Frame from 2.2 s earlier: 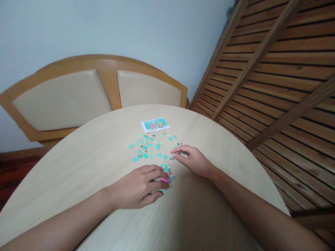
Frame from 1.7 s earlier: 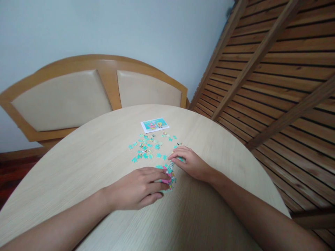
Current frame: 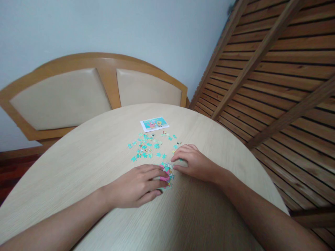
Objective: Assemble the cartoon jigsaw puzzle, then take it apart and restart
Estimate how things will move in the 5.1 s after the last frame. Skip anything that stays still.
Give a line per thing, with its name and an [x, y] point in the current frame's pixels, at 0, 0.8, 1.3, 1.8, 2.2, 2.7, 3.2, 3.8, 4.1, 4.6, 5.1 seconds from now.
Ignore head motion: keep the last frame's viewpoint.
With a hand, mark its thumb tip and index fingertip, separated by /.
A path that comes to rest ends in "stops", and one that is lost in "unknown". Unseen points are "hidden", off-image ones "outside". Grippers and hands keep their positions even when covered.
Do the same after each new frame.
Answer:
left hand: [162, 194]/[170, 188] [160, 189]/[168, 181] [160, 189]/[168, 181] [161, 189]/[168, 181] [161, 190]/[168, 181] [161, 189]/[169, 181] [161, 189]/[169, 181] [161, 189]/[169, 181] [161, 189]/[169, 181] [160, 191]/[169, 188] [161, 191]/[169, 187]
right hand: [173, 167]/[171, 164] [180, 182]/[174, 180] [176, 188]/[176, 180] [176, 186]/[175, 178] [178, 184]/[175, 175] [179, 183]/[175, 178] [174, 182]/[172, 176] [172, 184]/[168, 176] [173, 182]/[170, 180] [188, 148]/[184, 147] [184, 152]/[180, 153]

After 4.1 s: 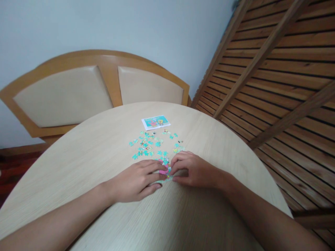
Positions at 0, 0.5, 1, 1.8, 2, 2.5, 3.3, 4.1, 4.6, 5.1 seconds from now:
partly assembled cartoon puzzle: [165, 171] [166, 174] [166, 174] [167, 174] [167, 174] [167, 177] [169, 181] [170, 181] [170, 181] [167, 182]
turquoise puzzle piece: hidden [182, 156] [182, 156] [182, 165] [183, 165] [176, 161] [173, 163] [172, 166] hidden hidden
left hand: [161, 187]/[169, 179] [161, 189]/[169, 185] [161, 189]/[170, 185] [161, 189]/[170, 184] [161, 189]/[170, 185] [162, 193]/[171, 191] [163, 200]/[175, 197] [164, 200]/[174, 197] [164, 199]/[173, 195] [139, 151]/[139, 148]
right hand: [173, 180]/[170, 178] [189, 146]/[184, 146] [184, 151]/[180, 152] [180, 159]/[183, 161] [185, 156]/[179, 155] [178, 161]/[174, 158] [173, 161]/[171, 161] [171, 163]/[170, 164] [180, 156]/[181, 158] [179, 153]/[178, 153]

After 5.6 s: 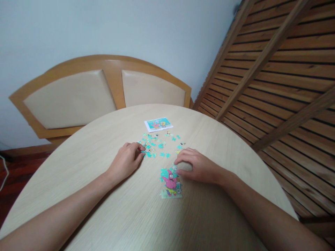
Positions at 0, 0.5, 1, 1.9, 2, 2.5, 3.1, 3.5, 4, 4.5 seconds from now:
pale teal and white puzzle piece: [143, 151] [163, 164] [168, 166] [174, 167] stops
left hand: [143, 152]/[144, 152] [159, 162]/[161, 164] [166, 171]/[166, 172] [167, 193]/[177, 185] [167, 193]/[177, 185] [168, 193]/[178, 185] [168, 193]/[177, 184] [168, 193]/[178, 184] [167, 193]/[178, 184] [154, 161]/[159, 156]
right hand: [176, 172]/[175, 166] [170, 171]/[168, 162] [170, 167]/[167, 166] [177, 163]/[173, 166] [177, 163]/[174, 166] [178, 164]/[176, 166] [178, 166]/[176, 166] [176, 168]/[176, 168] stops

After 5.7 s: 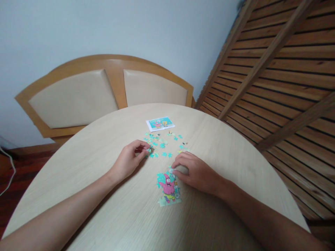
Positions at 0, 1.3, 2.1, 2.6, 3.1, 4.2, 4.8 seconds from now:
light teal puzzle piece: [149, 150] [174, 165] [173, 167] [172, 168] hidden hidden hidden
left hand: [149, 151]/[150, 150] [168, 189]/[173, 180] [169, 190]/[172, 181] [168, 184]/[171, 180] [152, 157]/[155, 154] [143, 149]/[146, 147] [142, 149]/[145, 149]
right hand: [173, 171]/[173, 170] [175, 163]/[172, 164] [173, 166]/[172, 167] stops

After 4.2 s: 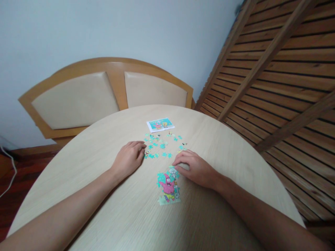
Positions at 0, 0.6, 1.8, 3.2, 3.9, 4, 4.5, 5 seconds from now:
teal and brown puzzle piece: [146, 155] [146, 153] [160, 161] [177, 177] [178, 175] [179, 176] [180, 174] [179, 181]
left hand: [144, 149]/[146, 148] [142, 149]/[145, 150] [160, 160]/[158, 156] [166, 182]/[171, 176] unknown
right hand: [175, 167]/[173, 168] [175, 166]/[173, 168] [171, 165]/[168, 162] [178, 173]/[175, 174] [180, 172]/[177, 173] [181, 172]/[177, 173] [181, 170]/[176, 171] [179, 178]/[178, 180]

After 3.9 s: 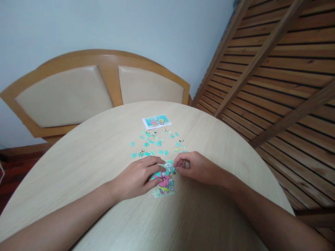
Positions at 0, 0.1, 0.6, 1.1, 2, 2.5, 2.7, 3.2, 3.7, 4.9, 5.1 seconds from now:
right hand: [177, 169]/[174, 170] [178, 169]/[174, 170] [178, 167]/[173, 168] [176, 175]/[174, 177] [175, 178]/[175, 178] [176, 185]/[175, 178] [175, 186]/[175, 179] [175, 182]/[173, 178] [173, 164]/[171, 162] [173, 162]/[168, 154] [176, 155]/[172, 148]

